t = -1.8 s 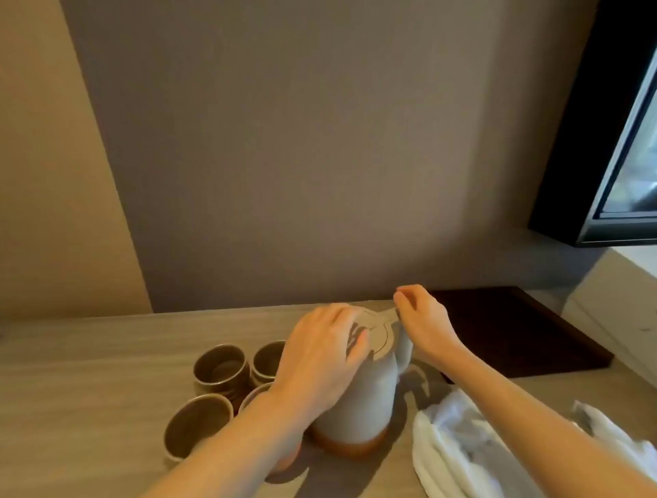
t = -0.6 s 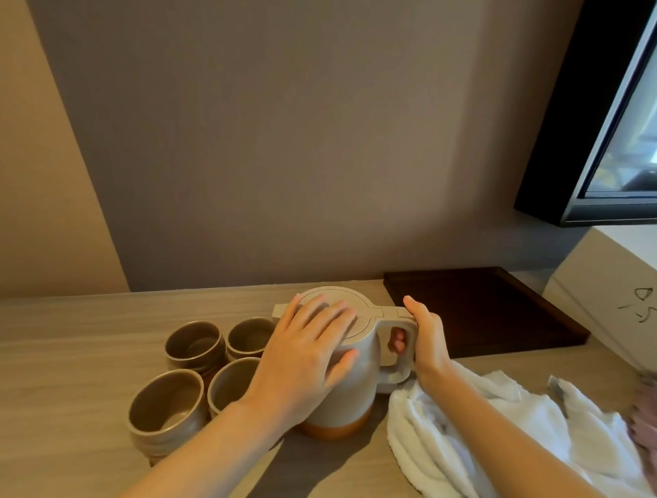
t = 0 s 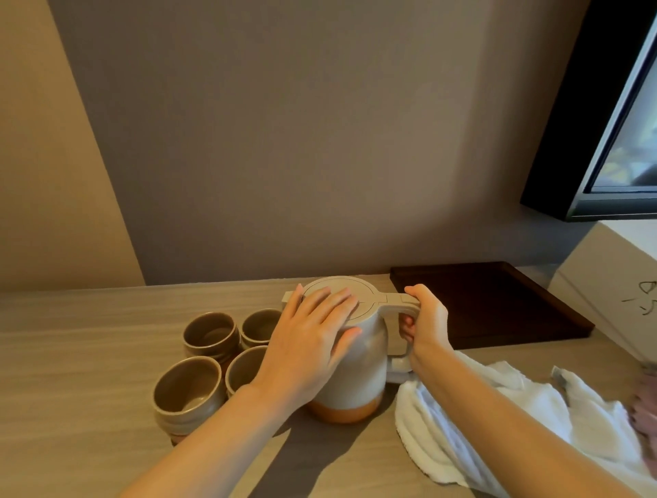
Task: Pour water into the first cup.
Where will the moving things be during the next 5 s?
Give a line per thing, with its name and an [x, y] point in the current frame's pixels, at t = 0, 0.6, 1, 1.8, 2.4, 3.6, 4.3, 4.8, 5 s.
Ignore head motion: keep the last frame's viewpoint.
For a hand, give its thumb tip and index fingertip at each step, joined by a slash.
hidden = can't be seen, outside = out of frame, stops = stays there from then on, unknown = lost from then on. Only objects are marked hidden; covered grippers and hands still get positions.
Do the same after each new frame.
beige thermal jug with orange base: [349, 351] [367, 332] [368, 359] [376, 366] [392, 366] [381, 390] [385, 397] [385, 401] [386, 402]
ceramic cup with orange base: [249, 376] [249, 376] [249, 376] [269, 389] [279, 367] [247, 355] [250, 365] [252, 371] [251, 370]
left hand: [356, 325]/[355, 296] [326, 355]/[332, 295] [293, 398]/[254, 336] [298, 394]/[245, 347] [311, 370]/[258, 324] [292, 394]/[251, 311] [293, 402]/[255, 323] [294, 407]/[254, 329] [293, 407]/[254, 328]
right hand: [404, 291]/[398, 305] [445, 261]/[436, 279] [454, 276]/[443, 297] [463, 281]/[452, 291] [487, 273]/[471, 282] [442, 267]/[437, 291] [437, 270]/[432, 291] [434, 273]/[429, 302] [432, 274]/[428, 300]

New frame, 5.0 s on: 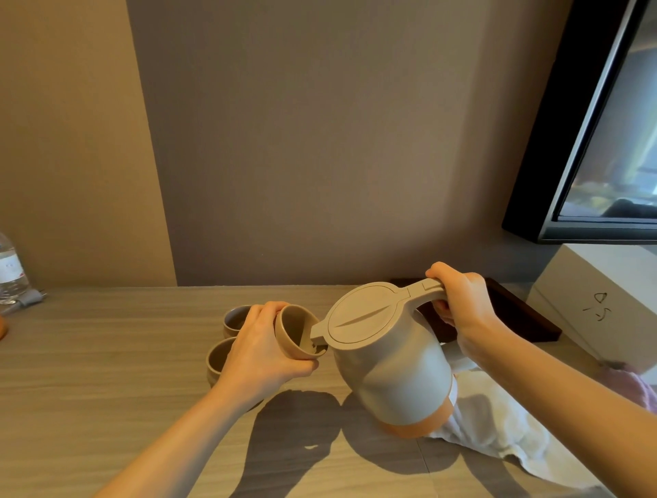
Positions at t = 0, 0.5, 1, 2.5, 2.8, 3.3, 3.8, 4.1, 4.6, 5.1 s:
ceramic cup with orange base: [295, 335] [295, 337] [297, 339] [296, 349] [295, 349] [296, 356] [298, 361] [298, 362] [297, 367] [297, 370]
left hand: [323, 365]/[294, 307] [323, 368]/[297, 309] [324, 371]/[298, 312] [325, 377]/[295, 318] [325, 376]/[293, 319] [328, 378]/[290, 324] [329, 378]/[291, 327] [329, 377]/[290, 327] [328, 378]/[286, 331] [328, 379]/[288, 336]
right hand: [426, 269]/[423, 287] [425, 269]/[421, 289] [423, 270]/[420, 291] [418, 273]/[415, 292] [416, 271]/[414, 292] [415, 272]/[412, 294] [414, 271]/[412, 293] [413, 270]/[411, 294] [408, 269]/[407, 293] [406, 270]/[405, 292]

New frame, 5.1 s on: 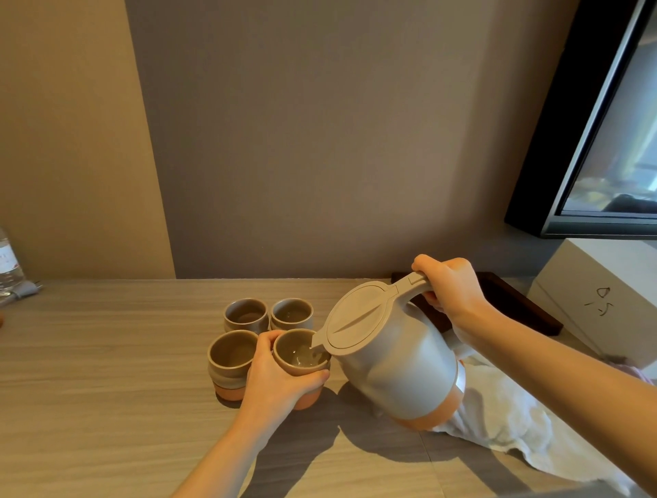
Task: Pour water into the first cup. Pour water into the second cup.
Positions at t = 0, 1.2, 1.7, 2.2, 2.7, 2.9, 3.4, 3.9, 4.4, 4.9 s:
beige thermal jug with orange base: [395, 356] [387, 361] [388, 362] [389, 363] [390, 364] [390, 363] [388, 365] [387, 366] stops
ceramic cup with orange base: [301, 365] [323, 346] [318, 346] [318, 338] [325, 338] [307, 355] stops
ceramic cup with orange base: [232, 363] [232, 363] [232, 363] [232, 363] [232, 363] [232, 363] [232, 363] [236, 363] [236, 363] [247, 363]
left hand: [333, 374]/[291, 329] [337, 362]/[292, 326] [327, 360]/[280, 337] [325, 351]/[274, 335] [328, 361]/[268, 335] [311, 368]/[266, 341] [243, 350]/[209, 330] [263, 373]/[222, 341] [263, 370]/[224, 344] [278, 370]/[237, 333]
right hand: [412, 263]/[411, 286] [433, 291]/[429, 309] [436, 295]/[431, 312] [439, 296]/[434, 315] [440, 297]/[436, 315] [440, 296]/[434, 315] [438, 297]/[429, 314] [439, 298]/[432, 316] [440, 298]/[433, 316] [444, 305]/[437, 323]

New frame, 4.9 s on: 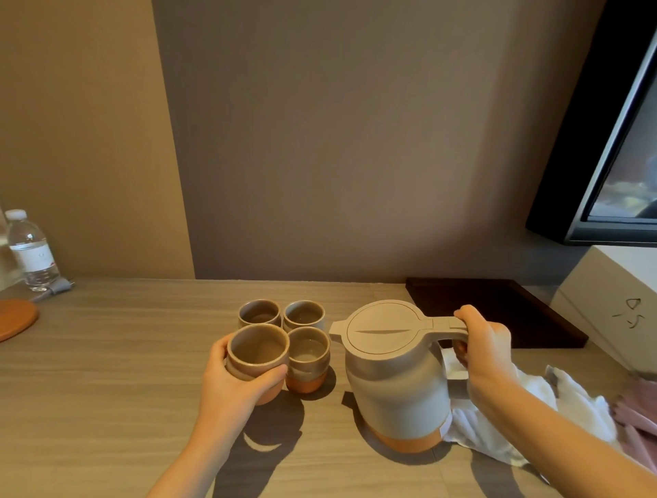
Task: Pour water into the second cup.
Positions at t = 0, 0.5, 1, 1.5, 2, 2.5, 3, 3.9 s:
beige thermal jug with orange base: [396, 376] [404, 382] [411, 381] [414, 379] [411, 381] [406, 381] [408, 382] [408, 376]
ceramic cup with orange base: [258, 361] [297, 353] [311, 350] [315, 356] [309, 365] [306, 370] stops
left hand: [287, 370]/[249, 332] [329, 382]/[289, 322] [343, 385]/[307, 315] [348, 392]/[309, 322] [347, 400]/[307, 336] [342, 402]/[303, 337] stops
right hand: [455, 310]/[447, 329] [466, 304]/[458, 321] [456, 285]/[450, 310] [442, 276]/[437, 304] [432, 276]/[434, 309] [422, 278]/[425, 310] [421, 280]/[425, 310] [417, 273]/[425, 306]

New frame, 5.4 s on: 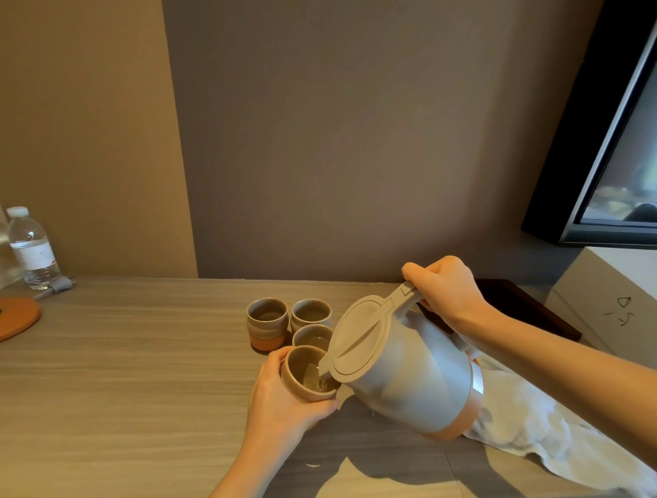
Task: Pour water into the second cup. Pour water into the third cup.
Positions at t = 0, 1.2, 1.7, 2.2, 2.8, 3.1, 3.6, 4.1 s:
beige thermal jug with orange base: [406, 370] [392, 367] [388, 362] [402, 362] [395, 364] stops
ceramic cup with orange base: [308, 378] [298, 379] [292, 363] [268, 353] [258, 353] [258, 356] [262, 355] [265, 353]
left hand: [346, 404]/[303, 349] [335, 400]/[291, 349] [329, 375]/[281, 329] [300, 360]/[256, 323] [288, 360]/[243, 332] [287, 365]/[243, 336] [291, 364]/[247, 335] [289, 355]/[236, 320]
right hand: [404, 273]/[413, 302] [400, 272]/[411, 297] [423, 272]/[420, 291] [445, 278]/[440, 297] [441, 292]/[434, 309] [440, 294]/[433, 309] [440, 297]/[433, 314] [445, 298]/[437, 317]

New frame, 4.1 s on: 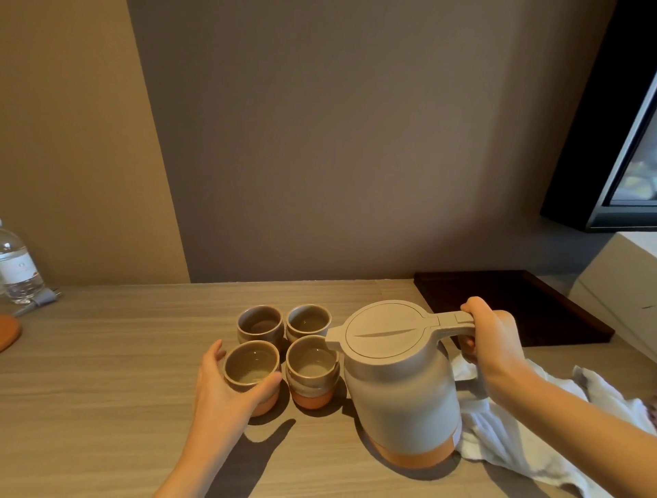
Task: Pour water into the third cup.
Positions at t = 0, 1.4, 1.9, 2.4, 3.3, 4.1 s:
beige thermal jug with orange base: [401, 384] [405, 384] [403, 385] [404, 402] [404, 432] [399, 427]
ceramic cup with orange base: [309, 322] [317, 314] [309, 277] [267, 353] [277, 420] [280, 429]
left hand: [281, 376]/[222, 336] [339, 318]/[298, 283] [325, 271]/[274, 231] [297, 349]/[235, 284] [320, 460]/[278, 351] [327, 470]/[294, 365]
right hand: [460, 304]/[452, 327] [470, 312]/[464, 330] [467, 312]/[465, 332] [469, 322]/[470, 348] [439, 315]/[441, 355] [390, 305]/[417, 342]

